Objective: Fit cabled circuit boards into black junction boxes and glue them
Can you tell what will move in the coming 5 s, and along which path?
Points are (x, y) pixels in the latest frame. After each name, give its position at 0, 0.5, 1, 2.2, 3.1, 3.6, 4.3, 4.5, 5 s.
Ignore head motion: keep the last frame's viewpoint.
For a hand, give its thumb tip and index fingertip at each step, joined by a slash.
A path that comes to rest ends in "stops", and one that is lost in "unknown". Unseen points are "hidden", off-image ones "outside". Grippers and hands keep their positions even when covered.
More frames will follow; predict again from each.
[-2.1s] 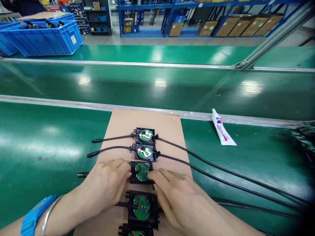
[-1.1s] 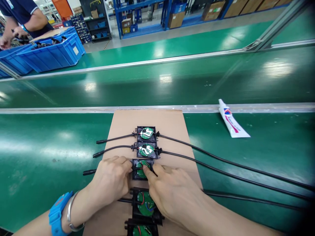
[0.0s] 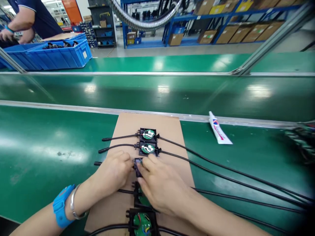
black junction box with cabled board: (140, 167) (148, 167) (148, 167) (145, 174) stops
left hand: (130, 164)/(132, 171) (143, 177)/(148, 179) (139, 178)/(152, 173) (133, 147)/(136, 145) (137, 149)/(142, 146) (136, 145)/(137, 150) (130, 158)/(144, 148) (131, 159)/(144, 148) (141, 159)/(149, 157)
right hand: (143, 178)/(141, 174) (164, 178)/(162, 184) (162, 166)/(165, 178) (169, 153)/(164, 150) (158, 161)/(150, 151) (156, 159)/(151, 154) (156, 160)/(153, 159) (156, 159)/(153, 161) (165, 160)/(159, 155)

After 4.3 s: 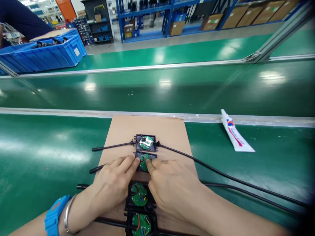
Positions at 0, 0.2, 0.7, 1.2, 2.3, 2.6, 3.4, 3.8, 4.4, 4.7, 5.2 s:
black junction box with cabled board: (146, 142) (146, 142) (146, 142) (146, 142) (146, 142) (146, 142) (145, 145) (146, 144) (145, 145) (145, 145) (143, 149)
black junction box with cabled board: (145, 162) (145, 163) (146, 163) (146, 162) (146, 162) (146, 162) (143, 171) stops
left hand: (122, 174)/(139, 159) (123, 174)/(140, 159) (135, 173)/(145, 171) (137, 173)/(145, 171) (132, 175)/(152, 164) (131, 176)/(152, 162) (130, 143)/(132, 147) (131, 142)/(129, 148) (135, 142)/(133, 145) (131, 141)/(135, 144) (129, 146)/(131, 152)
right hand: (153, 177)/(149, 173) (152, 176)/(150, 177) (164, 176)/(157, 171) (156, 160)/(159, 175) (159, 162)/(159, 162) (162, 163)/(156, 164) (173, 148)/(163, 142) (164, 156)/(158, 152) (156, 149)/(147, 145) (154, 150)/(147, 150) (154, 156)/(146, 155)

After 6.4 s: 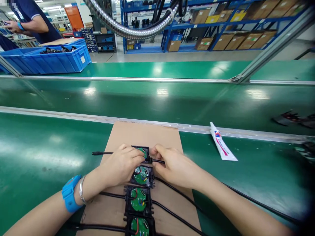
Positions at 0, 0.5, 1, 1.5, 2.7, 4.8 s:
black junction box with cabled board: (141, 154) (142, 156) (143, 152) (142, 155) (133, 153) (109, 95)
black junction box with cabled board: (141, 176) (141, 176) (141, 176) (141, 176) (141, 176) (108, 99)
black junction box with cabled board: (138, 200) (138, 200) (138, 200) (138, 200) (138, 200) (107, 102)
black junction box with cabled board: (140, 227) (140, 227) (140, 227) (140, 227) (140, 227) (106, 105)
black junction box with cabled board: hidden hidden hidden hidden outside (104, 108)
left hand: (138, 164)/(144, 163) (134, 166)/(139, 164) (135, 164)/(143, 162) (134, 165)/(147, 161) (125, 152)/(126, 155) (93, 105)/(92, 100)
right hand: (158, 162)/(152, 156) (152, 157)/(153, 162) (155, 162)/(151, 164) (154, 155)/(149, 159) (131, 162)/(134, 164) unknown

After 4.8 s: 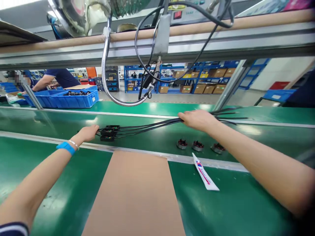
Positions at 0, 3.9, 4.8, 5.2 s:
black plastic junction box: hidden hidden (95, 188) (131, 176)
black plastic junction box: hidden hidden (96, 196) (134, 200)
black plastic junction box: hidden hidden (141, 235) outside
left hand: (99, 135)/(98, 131) outside (88, 194)/(92, 195) (131, 190)/(133, 185)

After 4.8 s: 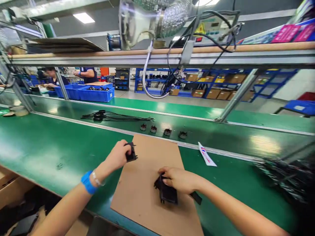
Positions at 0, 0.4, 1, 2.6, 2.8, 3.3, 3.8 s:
black plastic junction box: (130, 151) (152, 149) (153, 153) hidden hidden hidden hidden
black plastic junction box: (131, 155) (155, 164) (155, 163) hidden hidden hidden hidden
black plastic junction box: (169, 192) (164, 193) (159, 193) hidden hidden hidden hidden
black plastic junction box: (196, 197) (179, 206) (159, 216) stops
left hand: (125, 153)/(129, 155) (153, 157)/(154, 156) (152, 157)/(158, 154) unknown

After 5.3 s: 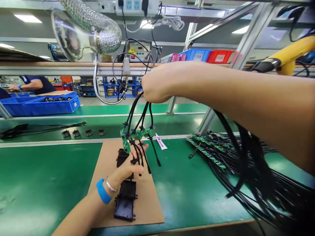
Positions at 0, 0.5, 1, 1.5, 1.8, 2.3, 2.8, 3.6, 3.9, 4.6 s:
round green circuit board with cables: (140, 133) (130, 151) (133, 167) (125, 151) stops
round green circuit board with cables: (133, 136) (125, 157) (131, 185) (127, 180) (127, 180) (128, 180) (124, 163) (123, 159) stops
round green circuit board with cables: (127, 144) (121, 162) (128, 200) (123, 190) (123, 190) (123, 190) (123, 190) (127, 169) (127, 172) (126, 167)
round green circuit board with cables: (125, 134) (113, 144) hidden hidden hidden (122, 206) stops
left hand: (140, 169)/(147, 146) (105, 167)/(110, 167) (107, 189)/(115, 181) (113, 151)/(113, 154) (110, 156)/(113, 157) (117, 175)/(118, 176) (112, 162)/(112, 166) (114, 176)/(117, 173) (114, 173)/(116, 174) (121, 206)/(124, 191)

